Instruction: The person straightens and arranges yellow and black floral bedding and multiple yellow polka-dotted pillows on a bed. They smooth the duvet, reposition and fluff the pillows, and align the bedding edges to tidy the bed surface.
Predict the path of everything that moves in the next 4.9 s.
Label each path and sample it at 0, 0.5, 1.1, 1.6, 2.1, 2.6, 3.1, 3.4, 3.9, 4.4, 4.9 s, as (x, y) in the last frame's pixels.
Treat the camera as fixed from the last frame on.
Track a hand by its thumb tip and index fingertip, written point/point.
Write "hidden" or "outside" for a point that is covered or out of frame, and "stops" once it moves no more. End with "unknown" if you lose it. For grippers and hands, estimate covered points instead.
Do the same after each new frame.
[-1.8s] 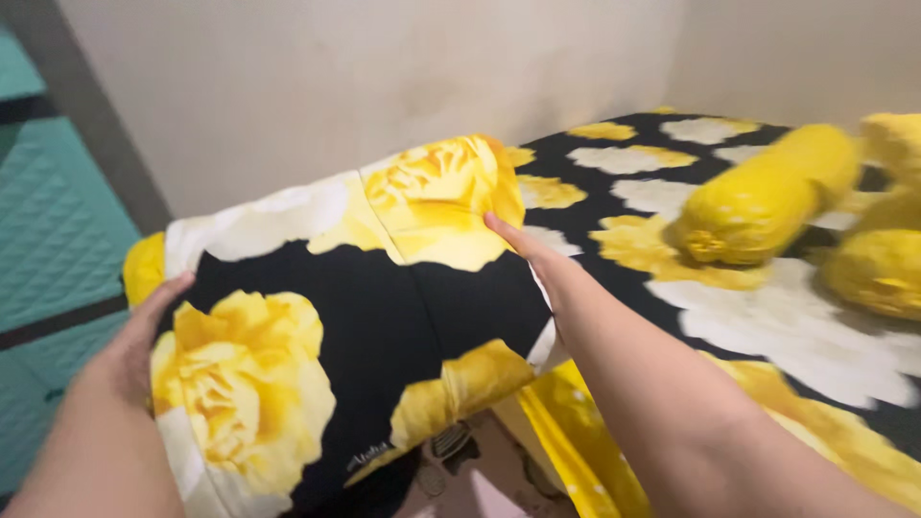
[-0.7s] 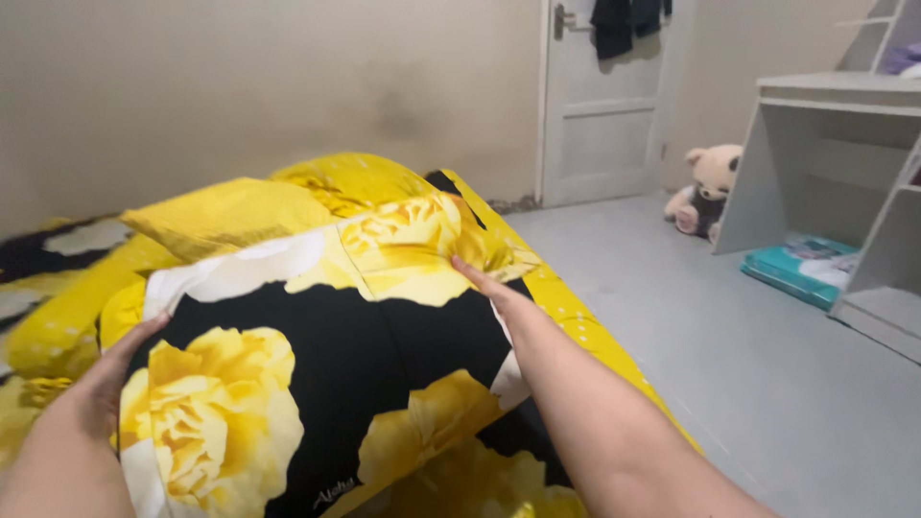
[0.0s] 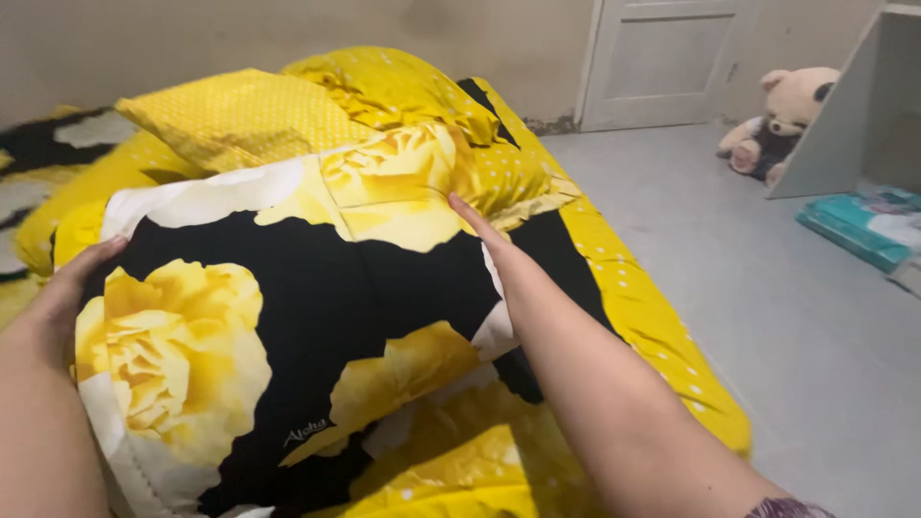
black pillow with yellow rose print: (295, 317) (305, 336) (286, 325) (294, 345) (286, 330) (291, 333) (292, 333) (289, 349) (304, 360) (301, 352) (271, 322)
left hand: (125, 241)/(138, 256) (162, 315)/(74, 360) (83, 273)/(46, 288) (160, 307)/(91, 275) (333, 254)/(284, 228) (347, 266)/(303, 252) (346, 273)/(300, 253) (328, 290)/(285, 261) (218, 382)/(173, 350) (155, 419)/(64, 490) (67, 357)/(52, 382)
right hand: (471, 208)/(444, 202) (436, 225)/(469, 246) (445, 249)/(459, 274) (452, 314)/(480, 323) (330, 252)/(365, 208) (345, 265)/(374, 235) (349, 267)/(377, 235) (360, 282)/(387, 239) (426, 302)/(466, 266) (469, 321)/(490, 341) (462, 285)/(472, 312)

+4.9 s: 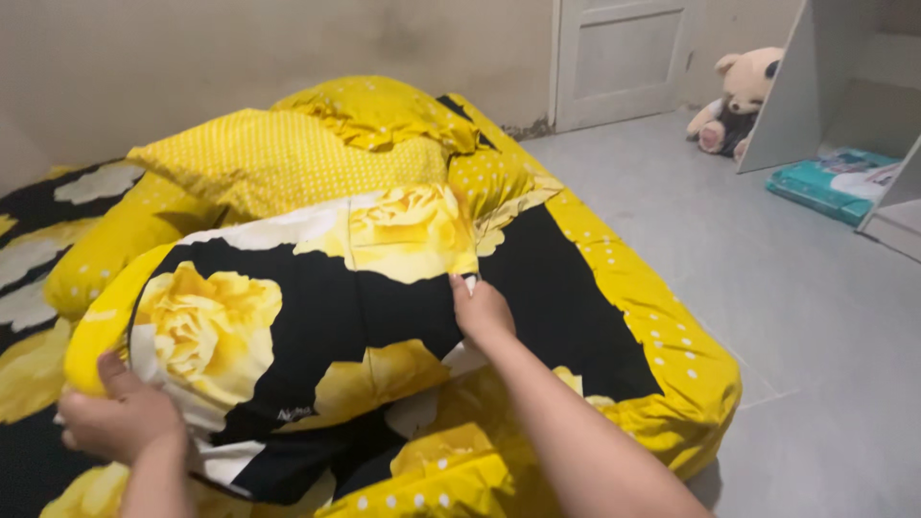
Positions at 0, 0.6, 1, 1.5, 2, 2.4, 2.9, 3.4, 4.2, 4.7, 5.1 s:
black pillow with yellow rose print: (288, 324) (295, 325) (318, 336) (304, 347) (302, 349) (302, 351) (297, 371) (304, 375) (291, 374) (280, 351) (292, 352)
left hand: (112, 368)/(99, 393) (121, 374)/(109, 405) (131, 372)/(91, 390) (338, 295)/(298, 264) (334, 306)/(291, 281) (303, 243)/(277, 226) (310, 273)/(275, 267) (307, 285)/(271, 281) (306, 291)/(266, 285) (317, 307)/(278, 302) (331, 329)/(286, 320)
right hand: (456, 277)/(467, 302) (464, 312)/(469, 346) (459, 310)/(486, 310) (352, 298)/(374, 253) (348, 303)/(369, 257) (347, 251)/(362, 226) (341, 259)/(361, 240) (338, 273)/(354, 247) (347, 284)/(365, 251) (407, 289)/(439, 302) (408, 317)/(425, 334)

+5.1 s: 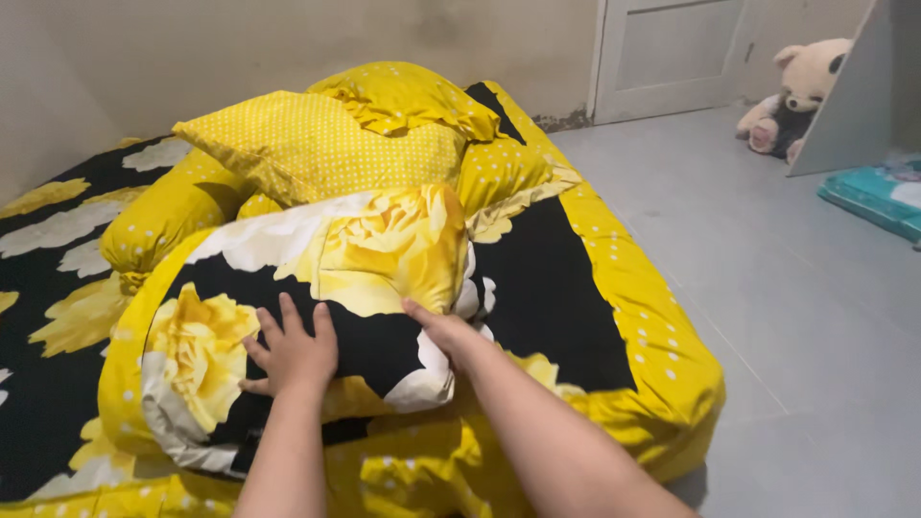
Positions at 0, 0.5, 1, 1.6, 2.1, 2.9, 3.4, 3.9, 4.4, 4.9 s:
black pillow with yellow rose print: (295, 324) (266, 317) (273, 311) (304, 314) (272, 307) stops
left hand: (323, 305)/(284, 292) (394, 287)/(357, 254) (420, 267)/(374, 224) (432, 222)/(388, 198) (434, 254)/(393, 237) (450, 279)/(413, 250) (432, 277)/(382, 252) (432, 310)/(391, 285) (452, 276)/(401, 251) (424, 233)/(374, 227)
right hand: (403, 301)/(422, 319) (397, 297)/(398, 245) (408, 274)/(413, 224) (440, 221)/(441, 188) (446, 181)/(433, 154) (424, 177)/(413, 156) (468, 169)/(448, 150) (454, 137)/(438, 117) (454, 154)/(434, 132) (460, 134)/(434, 115)

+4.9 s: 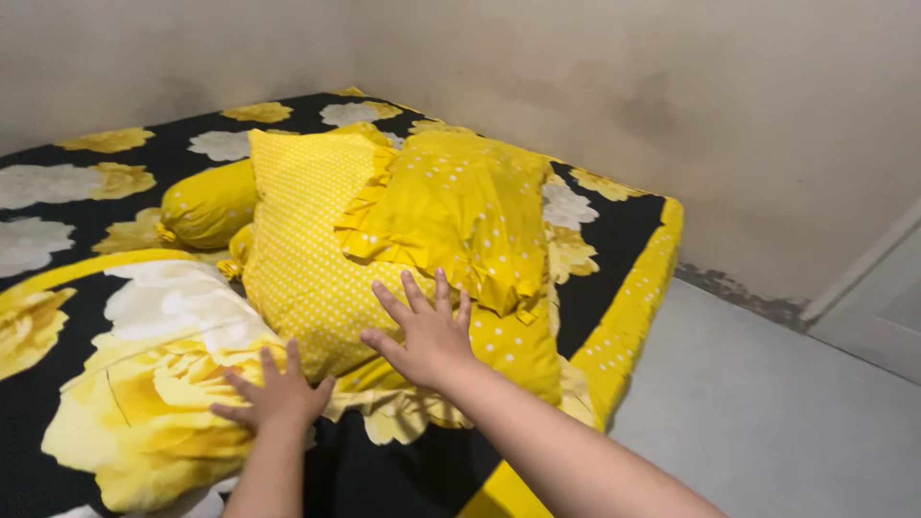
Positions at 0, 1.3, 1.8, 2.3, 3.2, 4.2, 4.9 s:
yellow polka-dot pillow with ruffled edge: (453, 216) (453, 216) (471, 222) (481, 219) (458, 213) (452, 212) (480, 190)
left hand: (335, 383)/(293, 342) (383, 243)/(342, 219) (386, 246)/(351, 238) (375, 226)/(353, 240) (397, 220)/(370, 208) (373, 226)/(331, 240) (427, 190)/(394, 217)
right hand: (362, 338)/(377, 285) (453, 229)/(450, 195) (469, 204)/(462, 181) (465, 215)/(455, 196) (423, 195)/(410, 180) (426, 191)/(416, 177) (404, 162)/(398, 170)

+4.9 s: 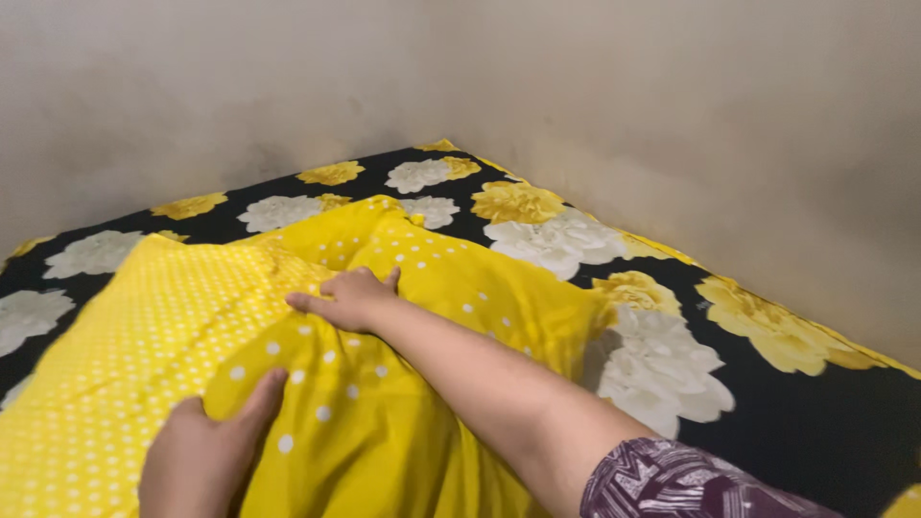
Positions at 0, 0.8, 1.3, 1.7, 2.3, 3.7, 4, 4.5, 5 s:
yellow polka-dot pillow with ruffled edge: (410, 374) (603, 453) (678, 492) (703, 494) (724, 464) (710, 393) (750, 310) (682, 318) (679, 332)
left hand: (279, 379)/(223, 420) (667, 406)/(578, 374) (787, 440)/(736, 436) (670, 424)/(620, 400) (645, 381)/(601, 354) (590, 288)/(569, 307) (628, 274)/(607, 254) (577, 296)/(529, 293) (622, 333)/(576, 319)
right hand: (291, 304)/(324, 297) (497, 276)/(497, 270) (618, 334)/(616, 242) (690, 342)/(724, 309) (681, 384)/(669, 331) (750, 249)/(740, 250) (764, 160)/(754, 154) (669, 192)/(683, 175) (684, 289)/(690, 269)

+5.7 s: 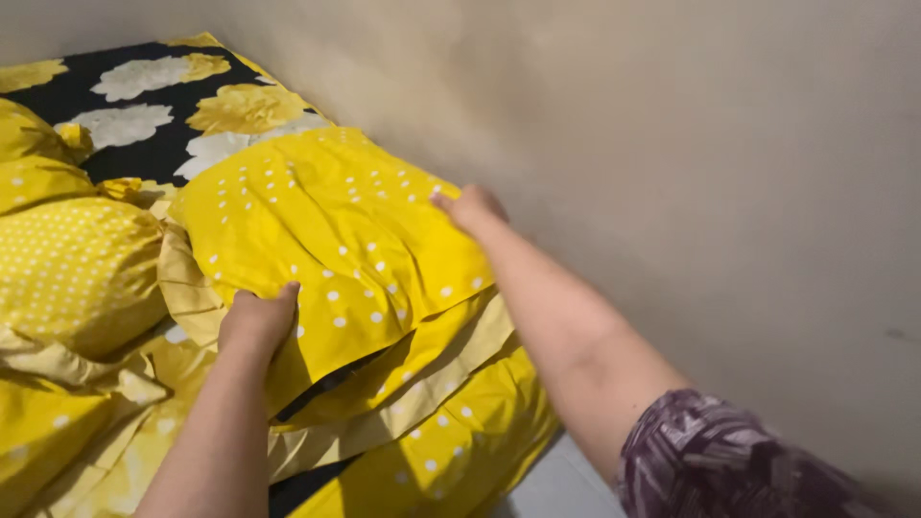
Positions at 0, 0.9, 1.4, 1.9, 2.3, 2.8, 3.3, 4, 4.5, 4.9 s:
yellow polka-dot pillow with ruffled edge: (338, 259) (350, 267) (337, 258) (340, 258) (346, 233) (340, 221) (364, 251) (356, 270) stops
left hand: (293, 291)/(251, 303) (366, 266)/(335, 235) (310, 194)/(273, 181) (230, 190)/(207, 215) (314, 140)/(283, 132) (358, 196)/(306, 172) (389, 262)/(330, 235) (378, 407)/(333, 338) (359, 364)/(357, 322) (419, 432)/(389, 369)
right hand: (434, 201)/(463, 206) (368, 243)/(364, 210) (354, 183)/(381, 158) (376, 172)/(382, 162) (349, 141)/(368, 118) (366, 195)/(388, 166) (431, 249)/(450, 211) (482, 330)/(480, 273) (498, 269)/(501, 258) (518, 318)/(523, 278)

